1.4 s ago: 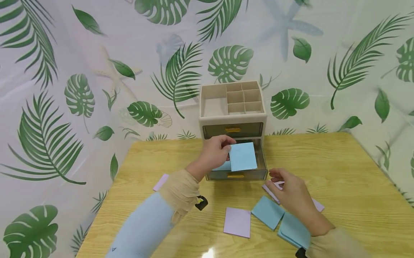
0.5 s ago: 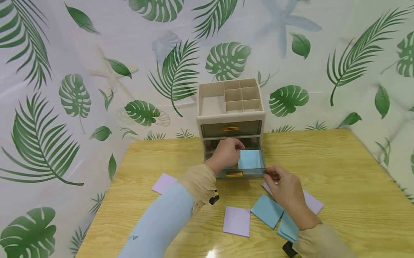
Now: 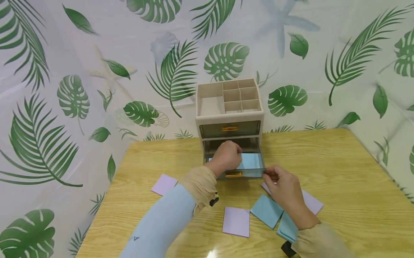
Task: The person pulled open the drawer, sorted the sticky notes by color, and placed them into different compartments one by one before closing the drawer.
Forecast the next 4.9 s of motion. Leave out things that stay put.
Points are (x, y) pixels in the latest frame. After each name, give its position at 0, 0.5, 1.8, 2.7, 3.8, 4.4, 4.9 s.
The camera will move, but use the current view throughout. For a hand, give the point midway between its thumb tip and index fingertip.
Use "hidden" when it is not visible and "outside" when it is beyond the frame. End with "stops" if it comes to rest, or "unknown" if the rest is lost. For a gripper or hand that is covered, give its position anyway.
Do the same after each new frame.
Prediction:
blue sticky note pad: (267, 211) (267, 211) (267, 211) (265, 209) (264, 209) (262, 199) (266, 174)
left hand: (244, 151) (240, 154) (208, 159) (212, 172) stops
right hand: (266, 170) (265, 170) (268, 180) (271, 202) (273, 204) (269, 188) (275, 164)

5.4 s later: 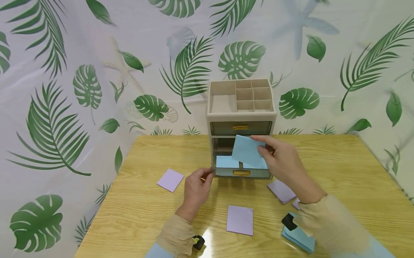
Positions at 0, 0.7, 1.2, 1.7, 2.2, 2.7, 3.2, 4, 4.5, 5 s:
blue sticky note pad: (250, 152) (228, 156) (226, 157) (225, 160) stops
thick blue sticky note pad: (299, 236) (299, 236) (299, 236) (299, 236) (299, 236) (299, 236) (299, 236) (299, 236) (293, 229) (291, 228)
right hand: (258, 141) (236, 146) (235, 146) (235, 153) (236, 153) (236, 150) (237, 148) (283, 205) (287, 214) (288, 219)

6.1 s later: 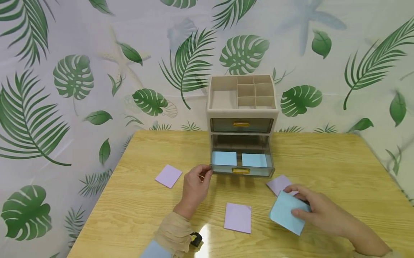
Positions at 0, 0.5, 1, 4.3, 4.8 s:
thick blue sticky note pad: (289, 212) (280, 176) (271, 154) (250, 161) (251, 160)
right hand: (287, 195) (282, 162) (272, 143) (251, 155) (253, 151)

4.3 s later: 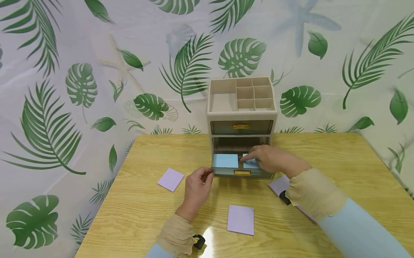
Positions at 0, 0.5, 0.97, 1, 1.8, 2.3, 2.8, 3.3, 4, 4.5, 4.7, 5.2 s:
blue sticky note pad: (226, 161) (226, 161) (226, 161) (226, 161) (226, 161) (225, 158) (225, 153) (225, 144) hidden hidden hidden hidden
thick blue sticky note pad: (251, 162) (252, 161) (253, 160) (255, 161) (255, 161) (256, 158) (256, 152) (254, 144) hidden hidden hidden hidden
translucent blue-gray drawer: (242, 169) (242, 169) (242, 169) (242, 169) (242, 169) (242, 166) (242, 160) (240, 151) (241, 144) stops
right hand: (252, 156) (253, 152) (255, 149) (257, 148) (275, 171) (274, 168) (273, 162) (270, 154) (271, 143) (269, 140) (269, 140) (273, 143)

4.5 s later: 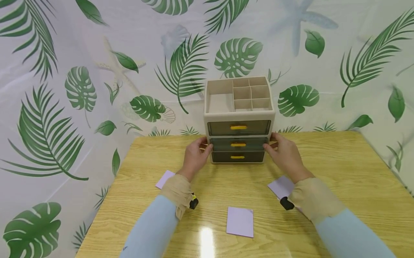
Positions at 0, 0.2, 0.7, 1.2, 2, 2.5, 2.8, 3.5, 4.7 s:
translucent brown drawer: (238, 157) (238, 157) (238, 157) (238, 157) (237, 156) (237, 158) (238, 165) (238, 176) (239, 176)
left hand: (217, 141) (217, 141) (214, 138) (221, 115) (228, 117) (227, 117) (227, 117) (227, 117) (223, 114)
right hand: (267, 141) (267, 140) (271, 143) (254, 159) (243, 154) (243, 158) (244, 166) (245, 181) (249, 187)

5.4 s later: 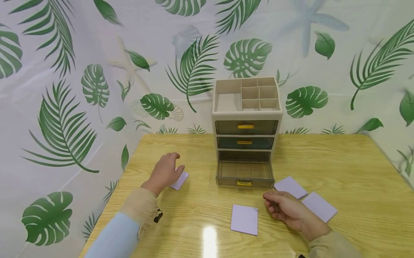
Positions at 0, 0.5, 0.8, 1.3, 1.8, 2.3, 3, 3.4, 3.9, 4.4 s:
purple sticky note pad: (179, 181) (177, 176) (177, 176) (177, 177) (180, 178) (189, 178) (226, 184) (233, 190) (238, 184) (237, 170)
left hand: (190, 158) (183, 176) (183, 179) (184, 178) (185, 174) (194, 173) (227, 181) (229, 180) (231, 183) (224, 177)
right hand: (265, 191) (266, 191) (265, 194) (263, 195) (262, 195) (260, 193) (242, 184) (245, 181) (251, 178) (249, 160)

